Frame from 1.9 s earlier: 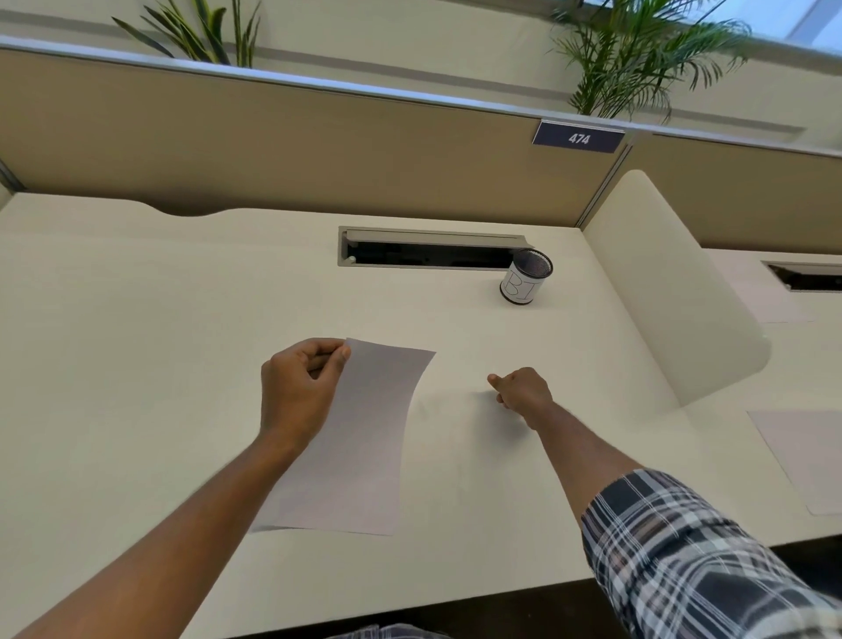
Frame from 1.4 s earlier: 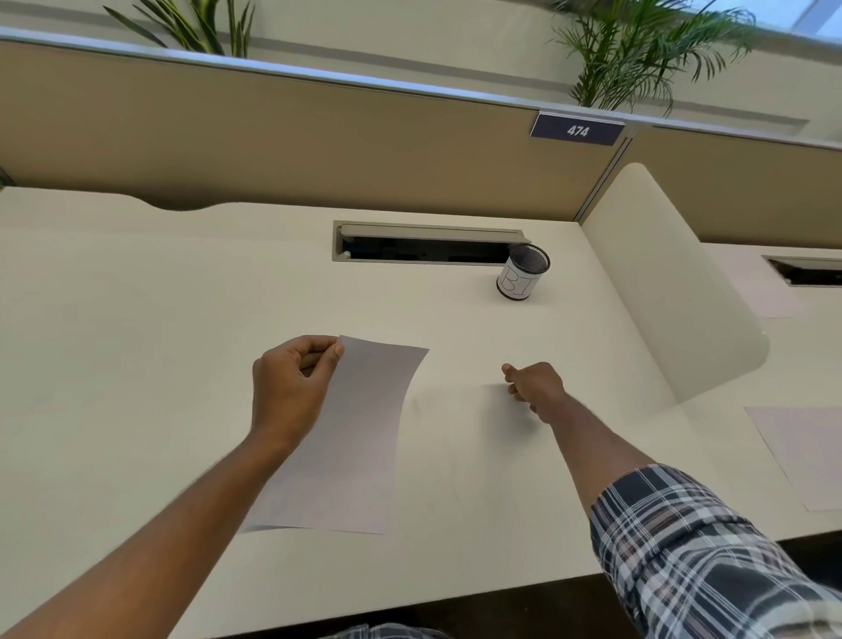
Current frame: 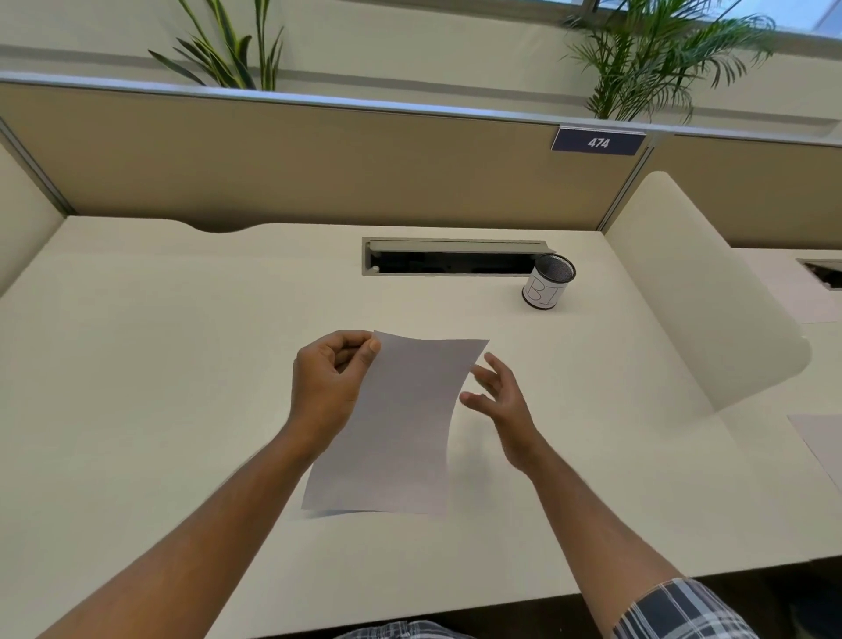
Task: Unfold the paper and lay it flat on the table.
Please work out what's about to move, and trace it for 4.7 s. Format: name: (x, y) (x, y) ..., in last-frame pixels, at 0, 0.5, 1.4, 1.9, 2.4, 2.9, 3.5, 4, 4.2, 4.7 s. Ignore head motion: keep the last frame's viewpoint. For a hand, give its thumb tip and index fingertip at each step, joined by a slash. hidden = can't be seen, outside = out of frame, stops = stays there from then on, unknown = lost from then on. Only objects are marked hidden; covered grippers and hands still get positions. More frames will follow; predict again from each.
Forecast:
white paper sheets: (395, 424) (399, 381) (398, 382) (400, 376) (385, 401) (379, 417) (348, 423) (336, 464) (329, 470) (327, 467)
small metal stapler: hidden hidden (524, 438) (524, 438) (523, 437) (522, 435) (490, 407) (464, 373) (452, 386) (444, 385)
left hand: (372, 342)/(373, 337) (344, 353)/(351, 354) (341, 370)/(346, 354) (343, 369)/(347, 359) (324, 366)/(326, 358) (325, 381)/(328, 376) (331, 357)/(319, 367) (349, 389)/(337, 390) (354, 395)/(342, 395) (354, 397)/(343, 396)
right hand: (461, 398)/(476, 364) (451, 355)/(451, 344) (437, 380)/(437, 372) (438, 381)/(439, 374) (488, 393)/(499, 389) (515, 455)/(540, 450) (482, 405)/(501, 393) (458, 377)/(456, 370) (432, 396)/(438, 378) (422, 403)/(431, 378)

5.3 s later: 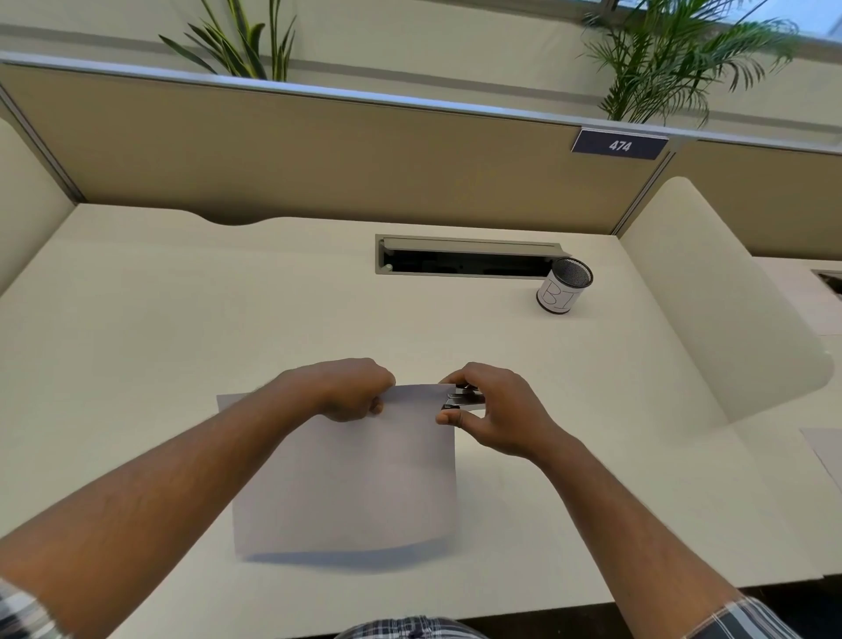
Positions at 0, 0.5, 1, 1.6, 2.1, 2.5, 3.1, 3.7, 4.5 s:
white paper sheets: (346, 470) (348, 473) (347, 475) (344, 477) (365, 463) (392, 421) (406, 383) (410, 356) (356, 337)
small metal stapler: (464, 397) (463, 398) (461, 400) (461, 405) (508, 420) (517, 446) stops
left hand: (374, 400)/(365, 401) (378, 405)/(370, 405) (376, 405)/(369, 405) (376, 407)/(366, 407) (371, 393)/(355, 399) (369, 362)/(369, 367) (354, 346)/(357, 338) (349, 352)/(347, 332) (290, 322)/(294, 325)
right hand: (436, 415)/(442, 388) (434, 414)/(441, 391) (432, 413)/(443, 393) (433, 422)/(440, 398) (489, 421)/(497, 420) (501, 445)/(517, 440) (504, 419)/(518, 405) (462, 365)/(465, 357) (402, 341)/(403, 341)

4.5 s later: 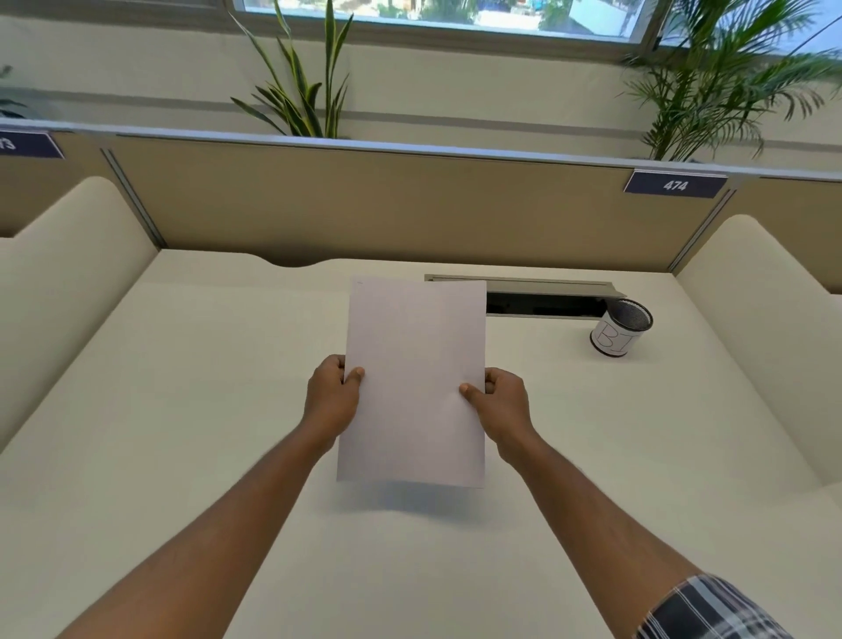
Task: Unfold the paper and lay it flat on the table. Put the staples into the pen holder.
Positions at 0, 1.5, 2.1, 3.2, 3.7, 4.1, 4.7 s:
white paper sheets: (414, 382) (351, 318) (350, 316) (350, 324) stops
left hand: (352, 366)/(355, 368) (309, 302)/(305, 302) (304, 305)/(302, 302) (381, 374)/(364, 344) (488, 432)/(469, 389) (534, 443)/(516, 400) (553, 420)/(537, 386)
right hand: (460, 386)/(460, 386) (393, 312)/(391, 312) (394, 310)/(398, 308) (440, 374)/(455, 350) (547, 436)/(554, 413) (610, 456)/(611, 445) (603, 440)/(602, 441)

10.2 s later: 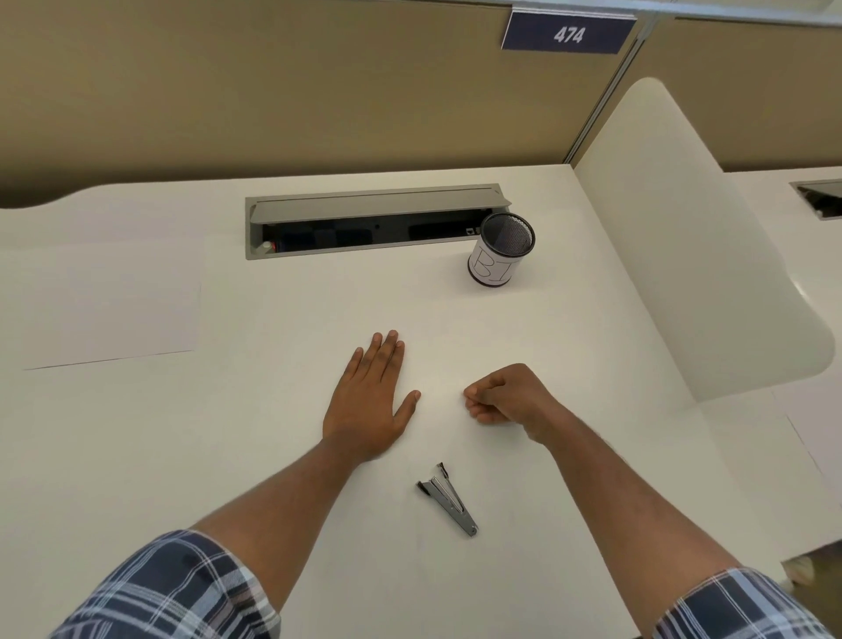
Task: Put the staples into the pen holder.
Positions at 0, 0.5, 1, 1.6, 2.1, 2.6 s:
tiny metal staple: (468, 399) (467, 384) (490, 288) (506, 236) hidden hidden
right hand: (474, 395)/(472, 402) (469, 380)/(469, 386) (502, 280)/(493, 293) (521, 240)/(512, 243) (521, 241)/(514, 251) (462, 308)/(461, 287)

